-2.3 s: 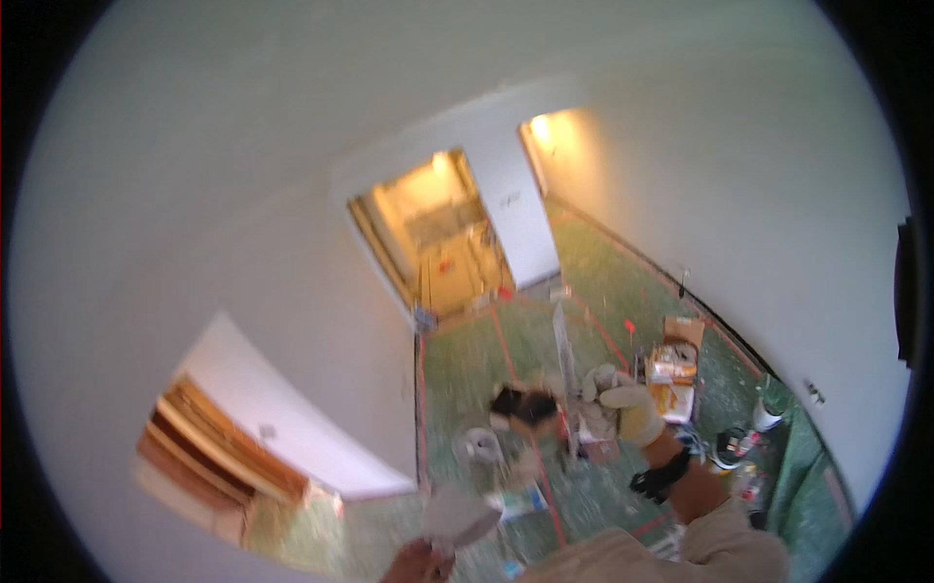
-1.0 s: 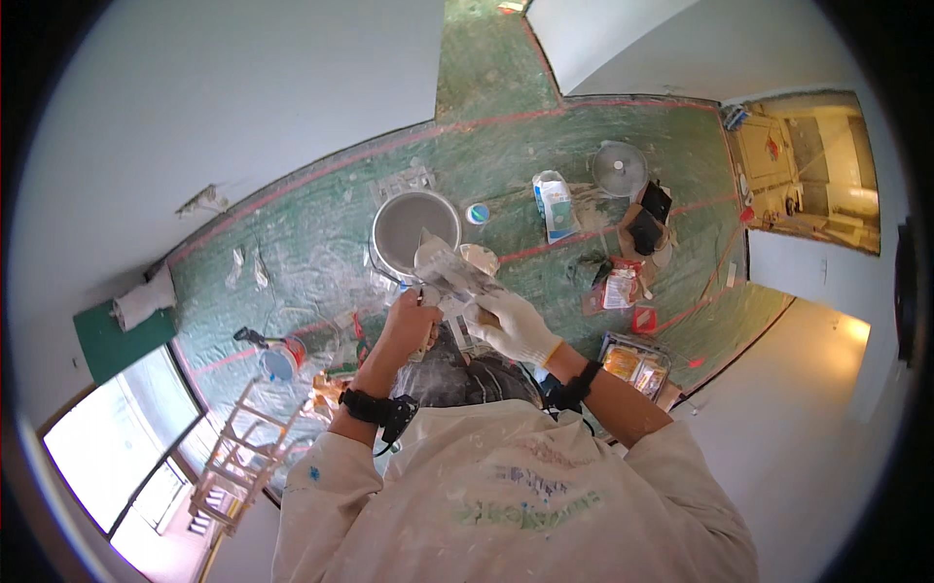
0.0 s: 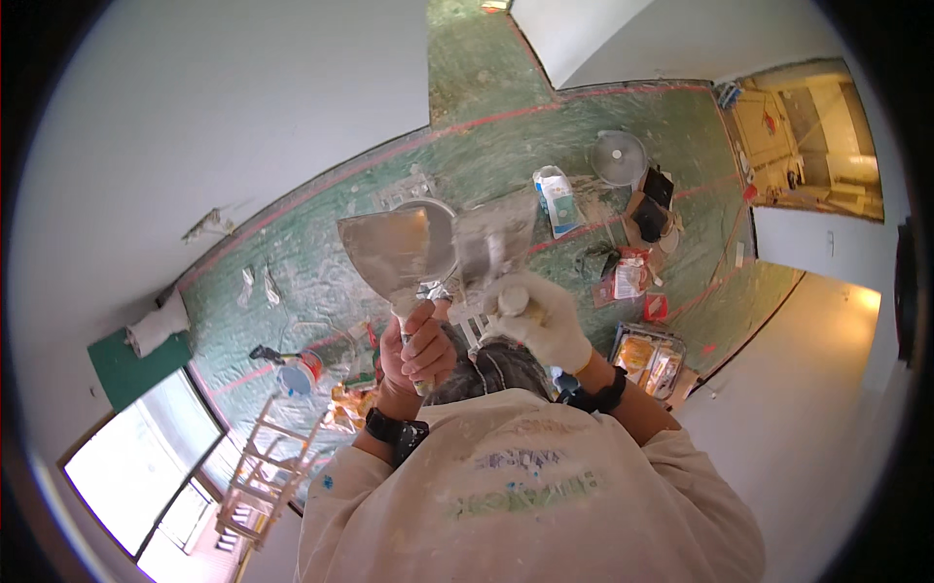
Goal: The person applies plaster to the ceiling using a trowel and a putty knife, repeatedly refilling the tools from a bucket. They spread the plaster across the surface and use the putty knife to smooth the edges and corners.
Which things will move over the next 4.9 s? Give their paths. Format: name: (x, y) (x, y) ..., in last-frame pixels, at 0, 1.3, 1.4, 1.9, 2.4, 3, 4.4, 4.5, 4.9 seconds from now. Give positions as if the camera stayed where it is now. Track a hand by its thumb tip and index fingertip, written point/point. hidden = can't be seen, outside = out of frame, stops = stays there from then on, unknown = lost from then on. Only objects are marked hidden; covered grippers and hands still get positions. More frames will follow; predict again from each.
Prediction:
rectangular steel plastering trowel: (493, 255) (485, 348) (440, 328) (325, 353) (352, 322) (421, 277) (542, 362) (549, 367) (524, 375)
wide-blade putty knife: (390, 257) (434, 303) (389, 290) (289, 328) (315, 285) (419, 228) (566, 340) (571, 347) (565, 360)
white plaster bucket with wire handle: (430, 238) (430, 238) (430, 238) (430, 238) (427, 233) (498, 300) (484, 399) stops
left hand: (397, 310)/(406, 330) (456, 349)/(466, 327) (407, 321)/(425, 310) (312, 344)/(319, 344) (328, 310)/(336, 313) (411, 264)/(410, 267) (544, 359)/(542, 354) (549, 369)/(545, 364) (544, 377)/(541, 370)
right hand: (504, 317)/(497, 290) (499, 361)/(491, 340) (468, 360)/(460, 348) (450, 304)/(457, 288) (390, 268)/(391, 269) (492, 336)/(488, 339) (464, 423)/(466, 424) (496, 403)/(501, 399) (505, 390)/(506, 388)

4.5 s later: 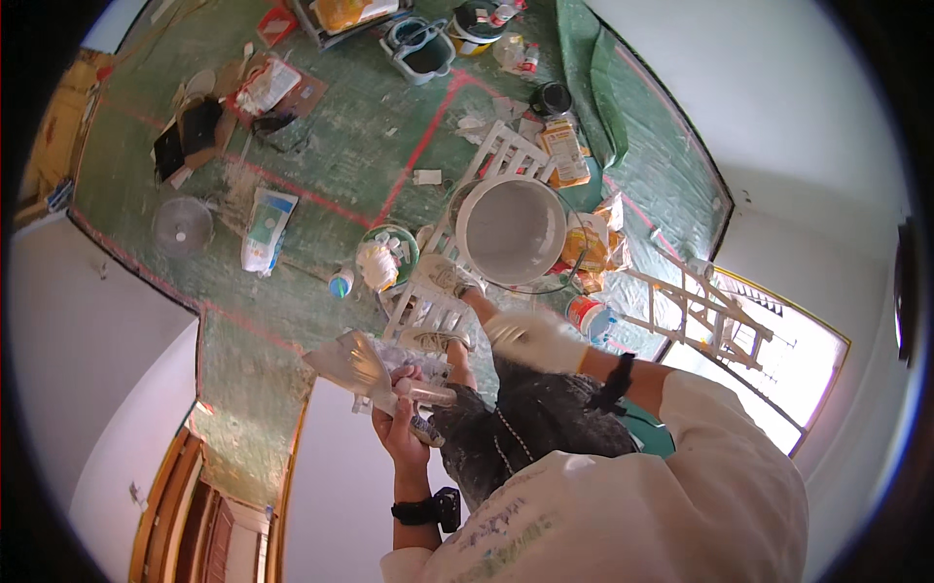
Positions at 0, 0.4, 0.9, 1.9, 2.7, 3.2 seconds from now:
rectangular steel plastering trowel: (407, 373) (448, 305) (515, 212) (574, 272) (697, 361) outside
wide-blade putty knife: (358, 370) (379, 378) (345, 400) (408, 373) (640, 452) hidden
left hand: (409, 396)/(408, 376) (424, 403)/(420, 400) (384, 409)/(377, 409) (409, 416)/(400, 415) (567, 539)/(549, 519) outside
right hand: (508, 342)/(499, 324) (483, 331)/(481, 312) (501, 197)/(502, 188) (604, 299)/(603, 288) (721, 344)/(724, 347) outside/(268, 582)

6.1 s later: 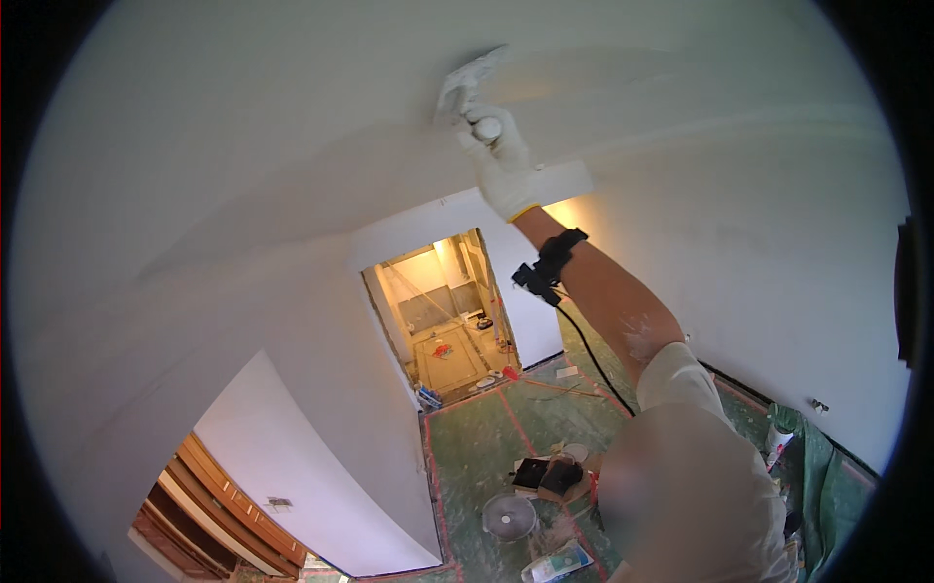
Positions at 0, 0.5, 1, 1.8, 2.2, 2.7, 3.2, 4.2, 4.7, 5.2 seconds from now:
rectangular steel plastering trowel: (466, 87) (230, 175) (251, 351) (397, 474) (210, 239) (269, 167) (525, 95) (642, 358) (595, 475) (540, 486)
wide-blade putty knife: hidden hidden outside (211, 580) hidden hidden hidden (592, 515) (505, 473) (505, 470)
right hand: (465, 137)/(473, 114) (238, 217)/(242, 197) (262, 371)/(257, 363) (425, 491)/(428, 492) (217, 266)/(202, 246) (259, 217)/(262, 201) (494, 143)/(499, 121) (694, 341)/(678, 342) (612, 482)/(614, 476) (546, 481)/(524, 473)

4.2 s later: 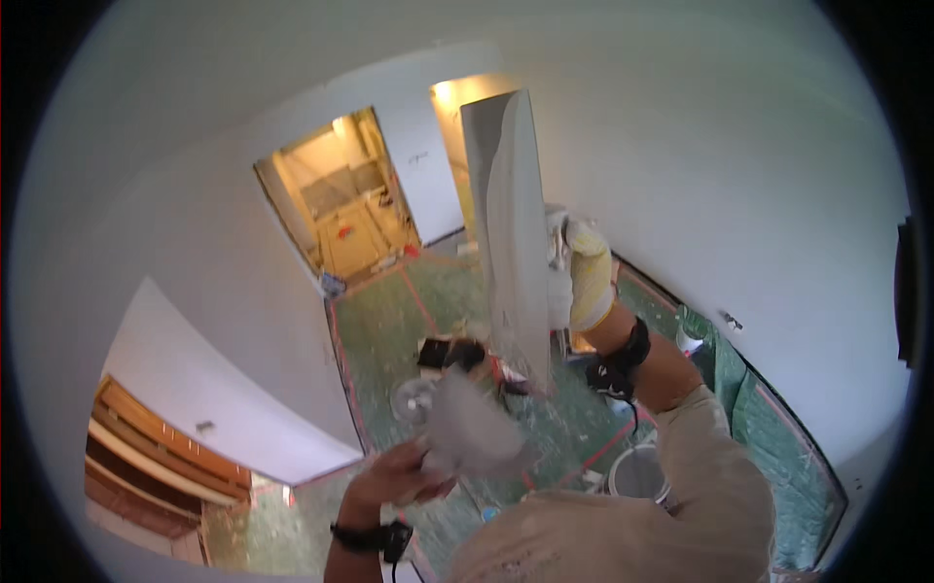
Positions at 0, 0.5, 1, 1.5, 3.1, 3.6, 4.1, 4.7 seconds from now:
rectangular steel plastering trowel: (508, 240) (476, 379) (411, 393) outside hidden hidden outside outside
wide-blade putty knife: (470, 431) (360, 383) (368, 377) hidden hidden hidden hidden hidden
left hand: (440, 470)/(449, 464) (355, 445)/(363, 421) (347, 412)/(349, 363) (296, 505)/(296, 499) unknown
right hand: (582, 224)/(559, 223) (496, 389)/(499, 381) (417, 387)/(391, 378) (575, 30)/(558, 16) unknown

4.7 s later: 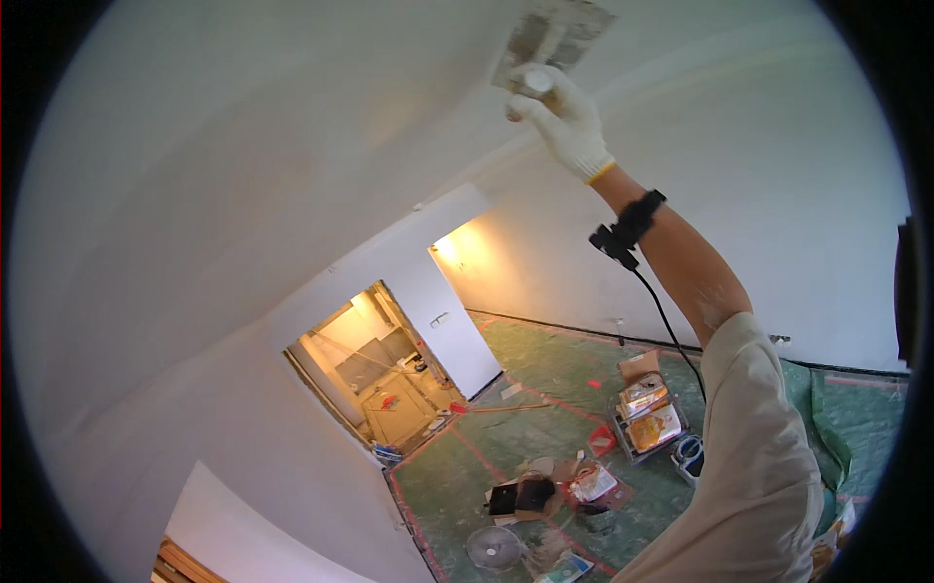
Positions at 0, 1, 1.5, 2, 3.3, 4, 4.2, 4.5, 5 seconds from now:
rectangular steel plastering trowel: (549, 44) (745, 545) (736, 553) (728, 573) (745, 528) (597, 549) (562, 568) (508, 531) (334, 47)
wide-blade putty knife: hidden outside outside outside (717, 546) (575, 543) (533, 553) hidden hidden
left hand: outside outside outside outside (679, 572)/(690, 561) (549, 566)/(557, 531) (511, 580)/(509, 548) outside outside
right hand: (512, 111)/(511, 91) (748, 541)/(753, 539) (733, 545)/(738, 545) (720, 568)/(723, 573) (758, 541)/(756, 532) (601, 546)/(583, 533) (569, 559)/(545, 561) (516, 523)/(488, 523) (353, 133)/(357, 104)

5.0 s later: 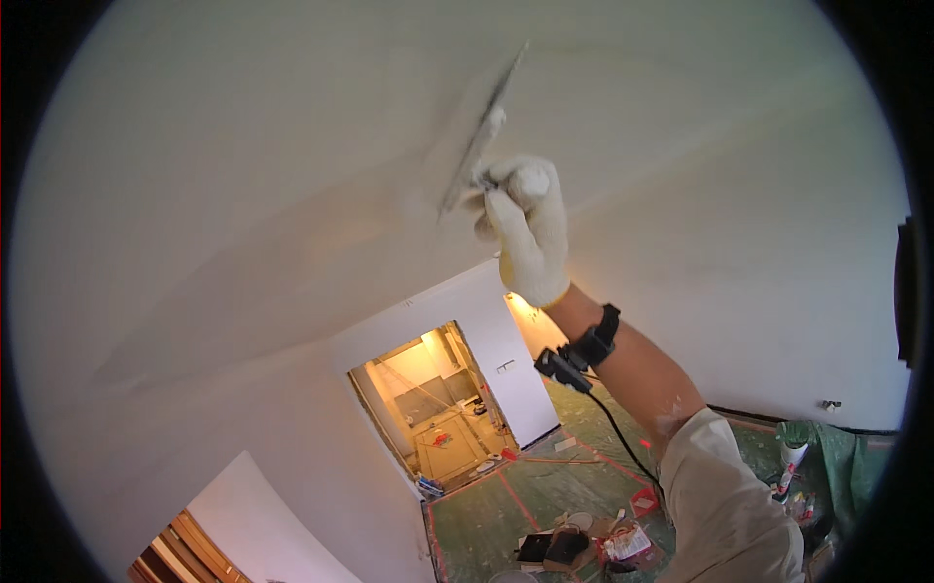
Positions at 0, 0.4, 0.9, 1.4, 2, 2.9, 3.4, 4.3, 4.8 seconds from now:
rectangular steel plastering trowel: (483, 134) (262, 161) (82, 333) (177, 470) (320, 541) (198, 293) (414, 194) (602, 392) (659, 483)
wide-blade putty knife: hidden hidden hidden outside outside hidden hidden (611, 538) (593, 542)
right hand: (496, 201)/(497, 179) (283, 249)/(290, 220) (102, 362)/(99, 354) (184, 478)/(185, 476) (339, 546)/(342, 544) (192, 336)/(197, 326) (396, 256)/(395, 235) (644, 349)/(613, 374) (679, 472)/(685, 473)

